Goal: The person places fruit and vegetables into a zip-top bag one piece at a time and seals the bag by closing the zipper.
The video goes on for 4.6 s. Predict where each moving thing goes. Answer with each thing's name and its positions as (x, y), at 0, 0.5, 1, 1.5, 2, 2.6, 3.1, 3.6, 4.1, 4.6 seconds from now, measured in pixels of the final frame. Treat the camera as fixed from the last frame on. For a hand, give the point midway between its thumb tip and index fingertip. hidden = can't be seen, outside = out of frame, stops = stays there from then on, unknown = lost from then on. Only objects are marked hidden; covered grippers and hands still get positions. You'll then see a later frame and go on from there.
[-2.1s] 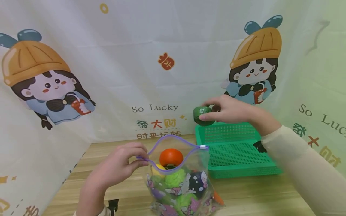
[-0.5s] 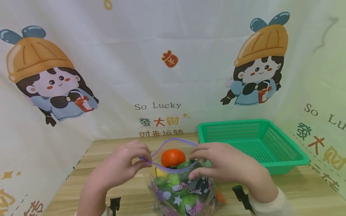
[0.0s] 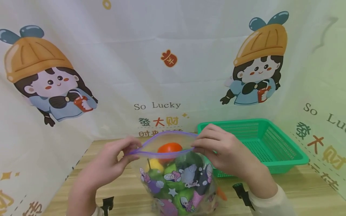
printed zip-top bag of toy produce: (176, 178) (174, 181) (170, 178) (173, 184) (177, 187) (173, 189) stops
dark green toy pepper: (189, 163) (182, 167) (180, 160) (181, 169) (183, 174) (185, 172) (186, 171) (185, 170) (184, 171) (185, 173)
left hand: (141, 151) (141, 157) (137, 150) (157, 146) (177, 156) (169, 155) unknown
right hand: (187, 148) (190, 143) (193, 144) (182, 154) (179, 160) (188, 159) (196, 161) (201, 159) (202, 160) (187, 158)

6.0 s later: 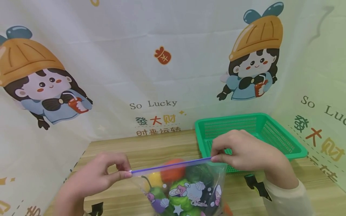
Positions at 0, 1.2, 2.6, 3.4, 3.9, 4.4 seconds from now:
printed zip-top bag of toy produce: (181, 192) (171, 190) (171, 179) (169, 176) (166, 164) (166, 175)
dark green toy pepper: (200, 175) (185, 169) (185, 154) (180, 150) (177, 142) (176, 154)
left hand: (130, 170) (127, 171) (154, 173) (152, 152) (141, 138) (145, 161)
right hand: (206, 158) (191, 156) (185, 155) (175, 157) (182, 130) (175, 154)

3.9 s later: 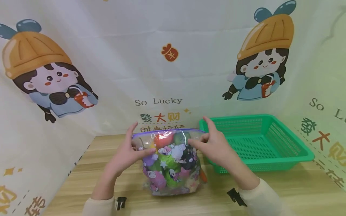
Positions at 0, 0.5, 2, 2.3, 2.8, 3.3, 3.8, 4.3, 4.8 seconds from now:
printed zip-top bag of toy produce: (170, 162) (170, 172) (168, 169) (168, 169) (168, 170) (173, 181) (175, 179) (169, 171) (167, 170)
dark green toy pepper: (182, 140) (180, 152) (181, 147) (181, 147) (181, 149) (183, 155) hidden hidden hidden
left hand: (146, 135) (150, 158) (140, 149) (141, 147) (142, 149) (147, 141) (169, 169) (175, 169) (174, 170)
right hand: (188, 128) (180, 152) (189, 138) (188, 137) (180, 146) (182, 143) (179, 170) (175, 174) (174, 173)

